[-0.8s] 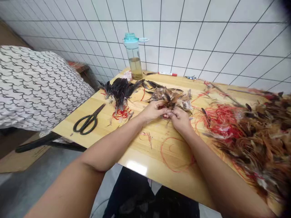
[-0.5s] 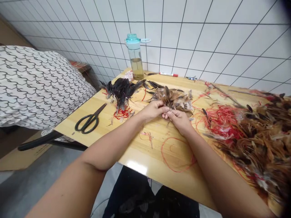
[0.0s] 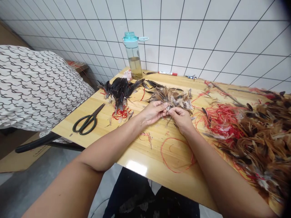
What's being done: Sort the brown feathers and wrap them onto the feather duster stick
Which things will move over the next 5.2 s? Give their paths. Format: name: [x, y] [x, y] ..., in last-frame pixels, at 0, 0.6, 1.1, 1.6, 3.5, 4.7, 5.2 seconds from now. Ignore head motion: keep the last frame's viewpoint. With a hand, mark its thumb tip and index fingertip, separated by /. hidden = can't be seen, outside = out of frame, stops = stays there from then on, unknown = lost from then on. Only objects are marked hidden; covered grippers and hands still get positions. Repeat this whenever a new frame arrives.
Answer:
left hand: [171, 103]/[166, 108] [169, 101]/[165, 107] [172, 104]/[167, 109] [172, 106]/[165, 109] [162, 103]/[163, 104] [164, 107]/[164, 110] [163, 108]/[164, 110]
right hand: [167, 110]/[167, 113] [165, 111]/[166, 115] [167, 110]/[167, 114] [168, 109]/[167, 111] [172, 107]/[172, 114] [174, 105]/[176, 112] [175, 108]/[176, 114]

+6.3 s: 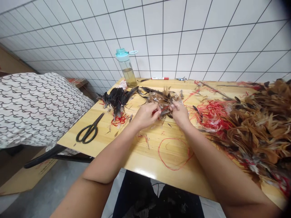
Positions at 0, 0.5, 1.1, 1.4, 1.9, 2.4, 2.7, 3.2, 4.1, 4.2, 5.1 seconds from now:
brown feather bunch with red string: [165, 104] [161, 104] [165, 102] [162, 103] [156, 103] [164, 102] stops
left hand: [159, 111]/[159, 114] [158, 109]/[158, 111] [163, 114]/[164, 117] [159, 112]/[160, 114] [157, 110]/[157, 111] [160, 110]/[160, 112] [161, 112]/[158, 113] [159, 110]/[159, 108] [157, 114]/[160, 110] [158, 113]/[160, 111] [159, 116]/[162, 112]
right hand: [170, 106]/[171, 110] [163, 116]/[160, 119] [166, 108]/[167, 113] [166, 113]/[163, 115] [158, 112]/[162, 116] [160, 114]/[165, 112] [158, 114]/[161, 111] [158, 113]/[160, 112] [157, 115]/[162, 115] [157, 115]/[161, 113] [156, 113]/[159, 111]

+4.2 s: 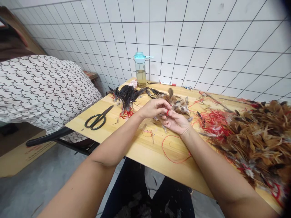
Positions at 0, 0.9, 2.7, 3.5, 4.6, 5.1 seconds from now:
left hand: [167, 111]/[170, 109] [167, 115]/[171, 111] [164, 112]/[166, 109] [165, 111]/[169, 111] [166, 112]/[167, 113] [169, 115]/[167, 115]
right hand: [166, 113]/[169, 112] [165, 111]/[168, 110] [168, 109]/[171, 111] [168, 112]/[166, 111] [170, 112]/[168, 112] [172, 112]/[170, 113]

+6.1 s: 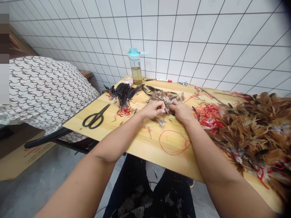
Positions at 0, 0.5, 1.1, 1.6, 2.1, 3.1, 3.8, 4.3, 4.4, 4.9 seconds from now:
brown feather bunch with red string: [167, 104] [167, 103] [169, 98] [171, 100] [252, 111] hidden hidden hidden hidden hidden
small brown feather bunch: hidden hidden hidden hidden hidden hidden [163, 112] [168, 116] [168, 115] [173, 115]
left hand: [164, 112]/[162, 112] [165, 106]/[162, 105] [164, 108]/[163, 109] [160, 102]/[162, 103] [159, 104]/[161, 105] [154, 109]/[156, 109] [153, 106]/[154, 107] [167, 110]/[168, 111] [167, 107]/[168, 107] [174, 119]/[172, 119]
right hand: [173, 109]/[171, 111] [174, 109]/[170, 110] [165, 106]/[169, 108] [165, 107]/[171, 109] [245, 122]/[247, 127] [199, 130]/[205, 134] [168, 115]/[167, 111] [169, 114]/[165, 117] [169, 112]/[166, 117] [175, 102]/[171, 110]

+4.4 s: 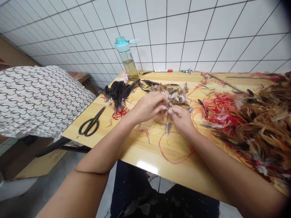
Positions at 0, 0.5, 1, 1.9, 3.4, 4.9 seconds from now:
small brown feather bunch: [167, 115] [173, 114] [168, 108] [165, 108] [166, 106] [170, 103]
left hand: [164, 106]/[166, 106] [175, 119]/[172, 118] [168, 109]/[162, 112] [164, 105]/[163, 105] [165, 108]/[165, 106] [146, 96]/[147, 95]
right hand: [169, 111]/[165, 116] [174, 99]/[171, 107] [177, 101]/[171, 106] [164, 112]/[165, 118] [165, 111]/[163, 116] [165, 110]/[168, 115]

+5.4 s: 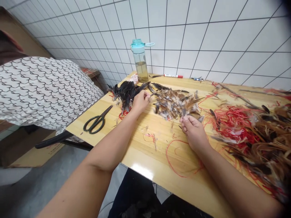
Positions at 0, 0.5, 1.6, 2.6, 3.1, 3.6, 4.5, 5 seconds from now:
small brown feather bunch: [186, 109] [192, 108] [179, 115] [190, 107] [189, 107] [183, 112] [188, 109] [188, 109]
left hand: [148, 97]/[149, 97] [163, 104]/[163, 106] [172, 115]/[171, 118] [170, 111]/[172, 112] [176, 122]/[176, 124] [177, 120]/[175, 120] [157, 100]/[158, 101] [160, 114]/[161, 115]
right hand: [182, 116]/[181, 122] [186, 113]/[184, 120] [178, 122]/[177, 126] [183, 113]/[185, 119] [184, 112]/[184, 120] [179, 120]/[177, 124] [181, 116]/[182, 121] [182, 116]/[180, 121]

